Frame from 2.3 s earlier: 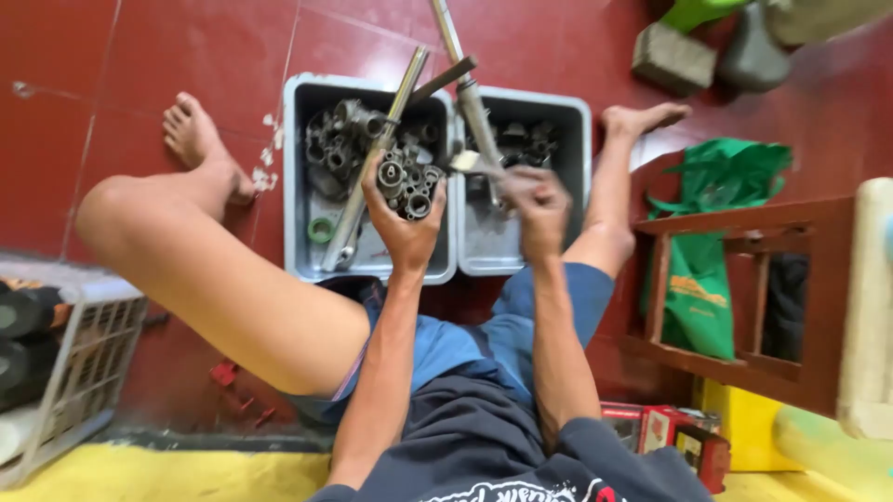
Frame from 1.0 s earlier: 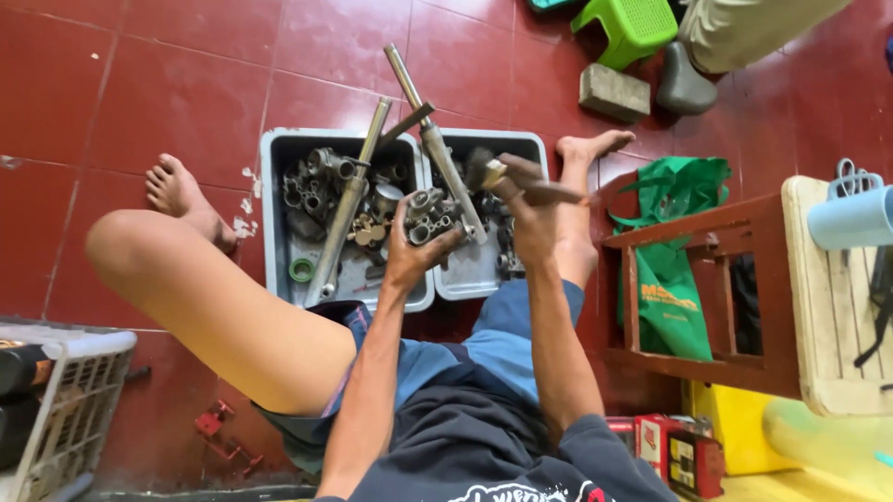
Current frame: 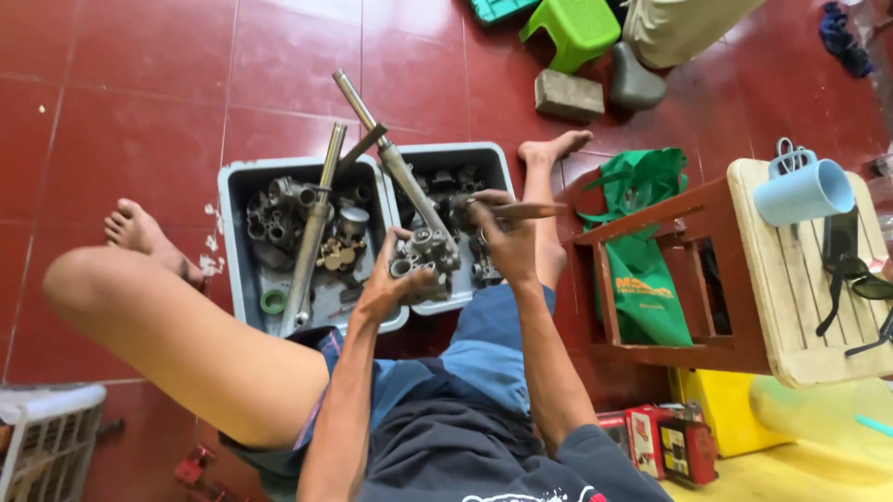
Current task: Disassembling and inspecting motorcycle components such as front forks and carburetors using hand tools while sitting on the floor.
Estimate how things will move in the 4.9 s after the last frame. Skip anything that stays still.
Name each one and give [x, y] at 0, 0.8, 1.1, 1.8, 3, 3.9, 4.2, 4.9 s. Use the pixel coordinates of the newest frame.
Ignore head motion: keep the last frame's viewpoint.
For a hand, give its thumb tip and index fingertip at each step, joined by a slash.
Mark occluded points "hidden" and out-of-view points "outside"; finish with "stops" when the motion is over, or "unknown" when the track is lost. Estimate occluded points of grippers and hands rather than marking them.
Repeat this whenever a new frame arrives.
grey metal carburetor body: [424, 259] [410, 252] [411, 253] [375, 236] [370, 251] [371, 249] [391, 242] [402, 264]
wooden-handled brush: [508, 211] [479, 223] [476, 232] [443, 244] [444, 269] [445, 274] [480, 231] [451, 200]
left hand: [422, 271]/[419, 232] [413, 243]/[406, 221] [400, 248]/[404, 223] [366, 217]/[363, 218] [330, 238]/[368, 226] [323, 229]/[363, 217] [397, 250]/[384, 226] [429, 287]/[404, 243]
right hand: [483, 194]/[480, 181] [477, 212]/[469, 197] [443, 236]/[436, 234] [423, 239]/[419, 235] [416, 254]/[418, 257] [414, 263]/[417, 282] [459, 213]/[447, 227] [421, 202]/[438, 222]

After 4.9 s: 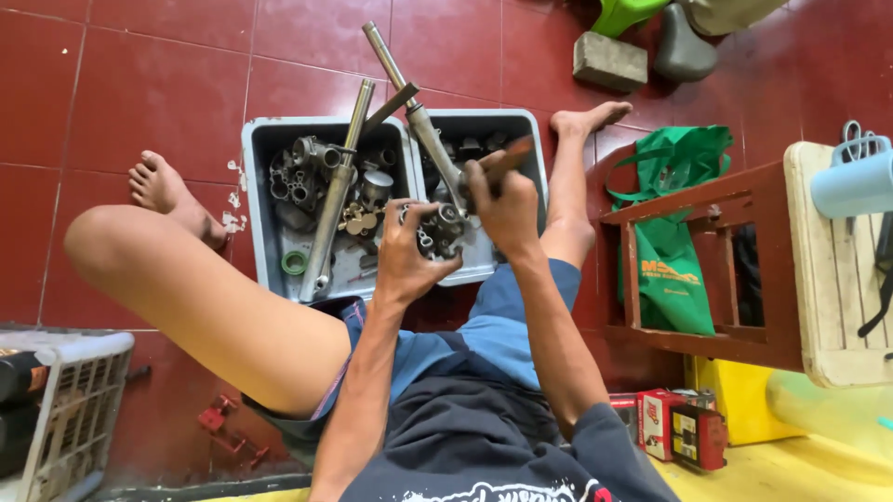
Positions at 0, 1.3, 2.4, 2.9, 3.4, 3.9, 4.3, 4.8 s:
grey metal carburetor body: [434, 230] [294, 185] [393, 181] [470, 224] [498, 211] [392, 186] stops
wooden-handled brush: [495, 167] [360, 271] stops
double-ended ring wrench: hidden hidden [442, 206] [484, 197] [557, 183] [454, 245] [444, 245] [448, 241]
left hand: [459, 257]/[437, 209] [331, 175]/[269, 167] [425, 196]/[360, 157] [483, 254]/[446, 179] [503, 249]/[482, 166] [365, 179]/[378, 163] [365, 175]/[387, 162] [375, 177]/[389, 156]
right hand: [462, 167]/[476, 189] [388, 281]/[396, 275] [447, 218]/[441, 224] [500, 203]/[480, 209] [532, 211]/[523, 209] [471, 264]/[465, 252] [457, 270]/[441, 271] [461, 268]/[446, 264]

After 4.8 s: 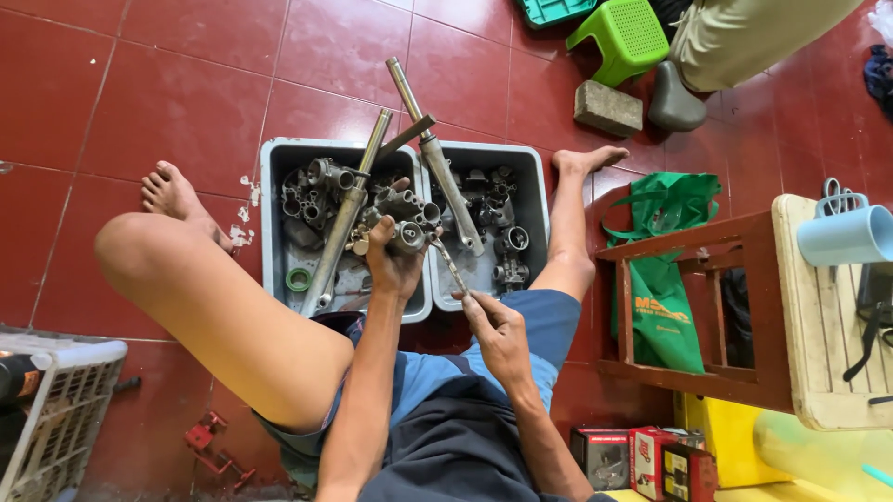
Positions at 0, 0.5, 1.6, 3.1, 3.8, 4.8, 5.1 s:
grey metal carburetor body: [405, 220] [410, 232] [425, 242] [418, 241] [425, 249] [412, 252] [414, 252]
double-ended ring wrench: [455, 273] [471, 276] [478, 286] [504, 285] [500, 291] [499, 293] [505, 283]
left hand: [387, 209]/[401, 189] [382, 216]/[418, 193] [414, 219]/[431, 221] [399, 211]/[422, 214] [403, 219]/[445, 228] [372, 235]/[427, 212] [379, 233]/[429, 212]
right hand: [468, 301]/[452, 297] [485, 291]/[480, 279] [491, 306]/[487, 303] [487, 278]/[482, 272] [479, 283]/[476, 275] [468, 292]/[470, 280] [484, 281]/[480, 273]

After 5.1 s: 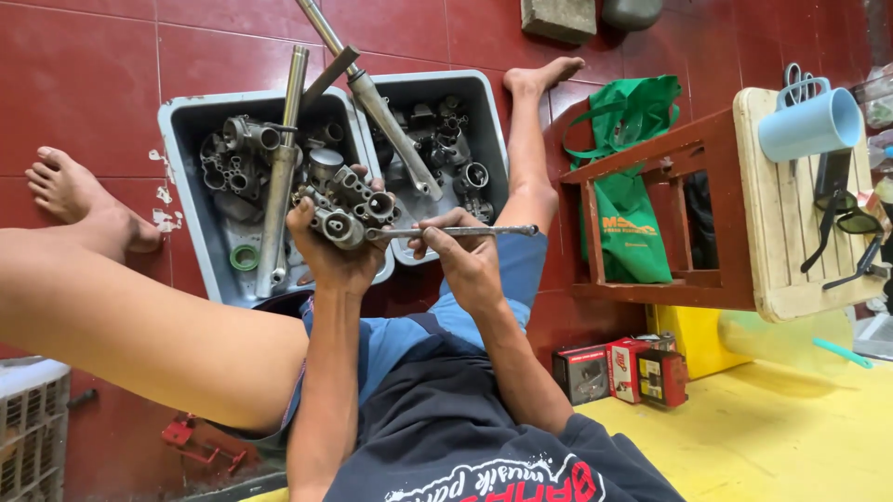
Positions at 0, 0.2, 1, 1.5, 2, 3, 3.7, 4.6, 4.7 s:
double-ended ring wrench: [453, 231] [452, 224] [464, 236] [462, 243] [473, 310] [474, 303] [478, 300] [482, 287] [479, 293]
left hand: [302, 197]/[358, 164] [309, 193]/[356, 167] [309, 191]/[328, 171] [312, 190]/[331, 173] stops
right hand: [430, 232]/[425, 224] [431, 223]/[426, 218] [461, 235]/[454, 243] [458, 242]/[452, 252] [465, 313]/[456, 328] [474, 309]/[457, 322] [484, 306]/[446, 287] [505, 292]/[497, 287] [495, 295]/[487, 285]

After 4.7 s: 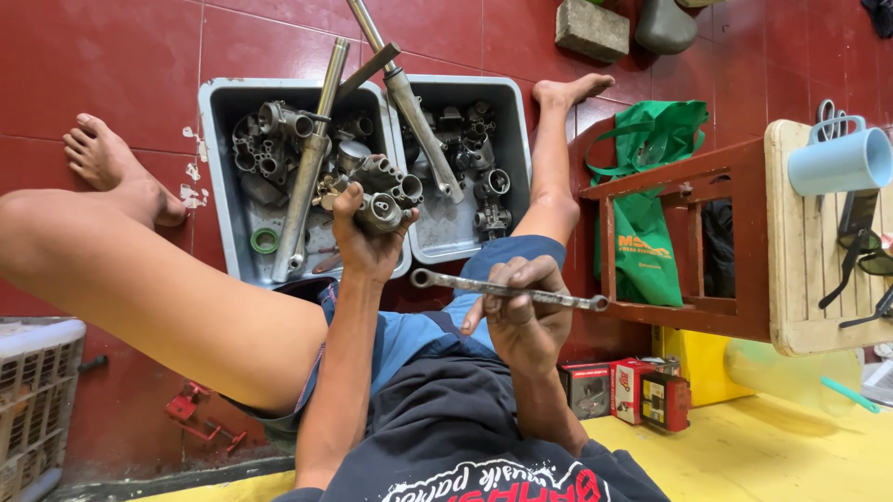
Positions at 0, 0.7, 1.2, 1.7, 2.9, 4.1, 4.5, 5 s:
grey metal carburetor body: [378, 195] [377, 195] [377, 197] [378, 196] [388, 195] [372, 196] [363, 196] [359, 192]
double-ended ring wrench: [509, 291] [499, 292] [497, 289] [498, 292] [490, 216] [465, 228] [463, 230] [460, 220]
left hand: [353, 173]/[374, 163] [352, 173]/[372, 161] [348, 176]/[369, 164] [345, 176]/[367, 163] [362, 177]/[381, 169] [339, 180]/[365, 172] [353, 200]/[343, 180] [355, 190]/[345, 170]
right hand: [526, 295]/[518, 285] [504, 299]/[501, 289] [507, 296]/[499, 288] [522, 294]/[505, 288] [510, 208]/[497, 207] [477, 222]/[466, 236] [476, 222]/[463, 236] [473, 214]/[459, 225]

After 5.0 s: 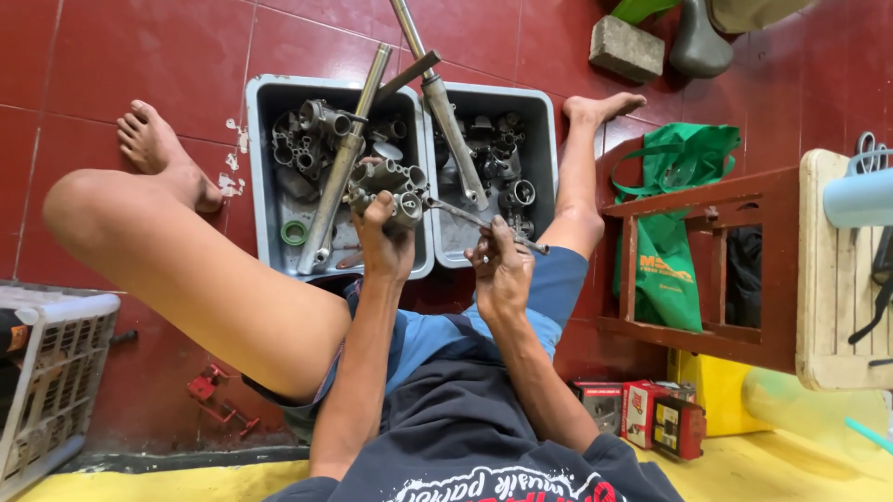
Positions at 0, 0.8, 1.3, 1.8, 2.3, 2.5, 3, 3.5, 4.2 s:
double-ended ring wrench: [486, 226] [503, 232] [567, 224] [471, 243] [459, 243] [459, 243] [450, 248] stops
left hand: [387, 190]/[379, 170] [362, 197]/[371, 188] [369, 179]/[387, 172] [380, 181]/[394, 174] [382, 182]/[393, 167] [395, 202]/[383, 169] [390, 205]/[367, 167] [387, 193]/[374, 172] [372, 180]/[390, 172]
right hand: [499, 221]/[484, 230] [498, 217]/[488, 226] [562, 218]/[548, 206] [462, 259]/[455, 274] [466, 249]/[451, 251] [466, 251]/[450, 258] [454, 254]/[440, 263] [451, 244]/[456, 260] [451, 257]/[462, 267]

